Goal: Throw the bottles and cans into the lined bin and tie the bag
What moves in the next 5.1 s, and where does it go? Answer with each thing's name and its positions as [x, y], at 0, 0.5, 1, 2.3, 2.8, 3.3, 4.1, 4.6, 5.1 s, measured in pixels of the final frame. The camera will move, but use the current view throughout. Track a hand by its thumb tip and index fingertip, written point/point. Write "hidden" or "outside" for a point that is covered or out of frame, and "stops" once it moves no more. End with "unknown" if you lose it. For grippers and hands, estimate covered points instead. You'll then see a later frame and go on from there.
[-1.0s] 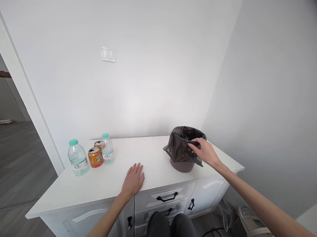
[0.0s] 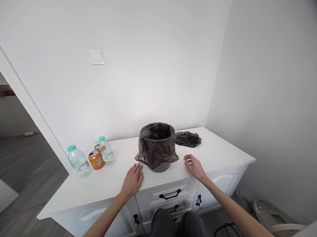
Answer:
clear bottle with teal cap: [106, 151] [106, 151] [118, 132] hidden hidden hidden hidden hidden hidden
clear bottle with teal cap: [79, 162] [79, 162] [79, 162] [79, 162] [76, 169] [130, 125] hidden hidden hidden
orange soda can: [97, 160] [97, 160] [97, 160] [97, 160] [97, 160] [97, 160] [97, 160] [97, 160] [104, 164]
left hand: [142, 175]/[143, 167] [113, 142]/[109, 135] [122, 128]/[120, 119] [86, 138]/[83, 135] [73, 158]/[74, 155] [121, 123]/[121, 115] [126, 125]/[124, 123] [105, 150]/[97, 147] [111, 155]/[103, 156]

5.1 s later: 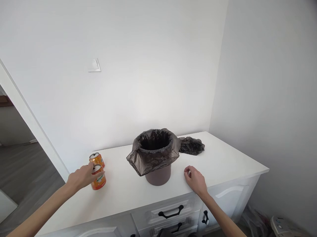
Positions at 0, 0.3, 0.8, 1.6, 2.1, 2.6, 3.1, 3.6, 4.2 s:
black plastic bin bag: [154, 150] [154, 150] [154, 150] [154, 150] [154, 150] [154, 150] [154, 158] [153, 160] [153, 139]
orange soda can: [98, 178] [129, 130] [154, 146] [154, 146] [154, 146] hidden hidden hidden hidden
orange soda can: [97, 160] [97, 160] [97, 160] [99, 155] [153, 134] [151, 148] [151, 148] [151, 148] [152, 141]
left hand: [104, 167]/[96, 169] [129, 131]/[121, 119] [124, 133]/[119, 129] [102, 150]/[99, 146] [149, 128]/[146, 123] [142, 135]/[140, 132] [140, 149]/[138, 145] [130, 155]/[136, 161] [110, 126]/[102, 131]
right hand: [187, 173]/[186, 174] [187, 172]/[185, 173] [187, 171]/[186, 173] [187, 171]/[186, 173] [188, 171]/[186, 173] [188, 171]/[186, 172] [181, 168]/[180, 170] [172, 139]/[175, 136] [187, 120]/[191, 111]

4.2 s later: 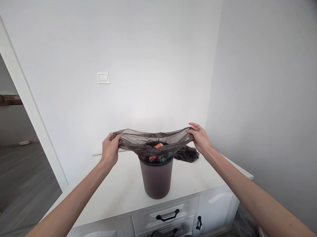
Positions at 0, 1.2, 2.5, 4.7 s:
black plastic bin bag: [156, 145] [156, 160] [117, 156] hidden
right hand: [186, 131]/[189, 124] [179, 159]/[177, 151] [137, 71]/[136, 85] unknown

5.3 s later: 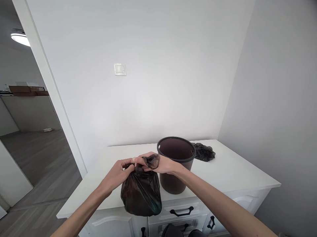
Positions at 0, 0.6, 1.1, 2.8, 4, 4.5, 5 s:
black plastic bin bag: [141, 188] [144, 189] [144, 187] hidden [226, 168] [232, 165] [232, 165]
left hand: [137, 165]/[137, 169] [131, 156]/[142, 160] [132, 150]/[136, 152] [142, 173]/[141, 177] [149, 172]/[149, 177] stops
right hand: [135, 167]/[138, 172] [146, 159]/[142, 158] [153, 163]/[148, 167] unknown

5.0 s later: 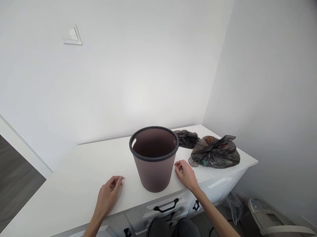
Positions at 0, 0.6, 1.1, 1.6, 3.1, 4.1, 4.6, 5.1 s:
spare black plastic bin bag: [187, 139] [187, 139] [187, 139] hidden outside outside outside [124, 211]
left hand: [123, 177]/[124, 182] [123, 178]/[124, 182] [123, 178]/[125, 184] [121, 179]/[124, 184] outside unknown
right hand: [178, 167]/[176, 167] [173, 159]/[171, 153] unknown

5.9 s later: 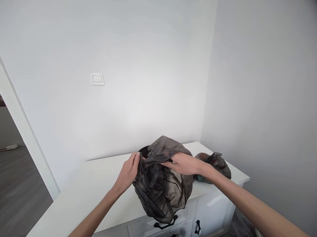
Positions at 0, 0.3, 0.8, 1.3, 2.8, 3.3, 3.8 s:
purple plastic waste bin: [161, 181] [161, 181] [161, 181] [161, 181] [151, 168] [174, 149] [182, 148]
spare black plastic bin bag: [162, 179] [154, 175] [155, 173] [154, 165] [151, 167] [173, 145] [182, 145]
left hand: [140, 154]/[142, 162] [117, 140]/[122, 148] [146, 165]/[148, 164] [142, 163]/[139, 148] [127, 196]/[127, 185] [125, 196]/[127, 188] [125, 197]/[128, 188]
right hand: [163, 163]/[158, 165] [150, 174]/[145, 170] [154, 153]/[151, 153] [166, 142]/[160, 146] [157, 166]/[157, 167] [174, 142]/[175, 142] [171, 161]/[170, 152]

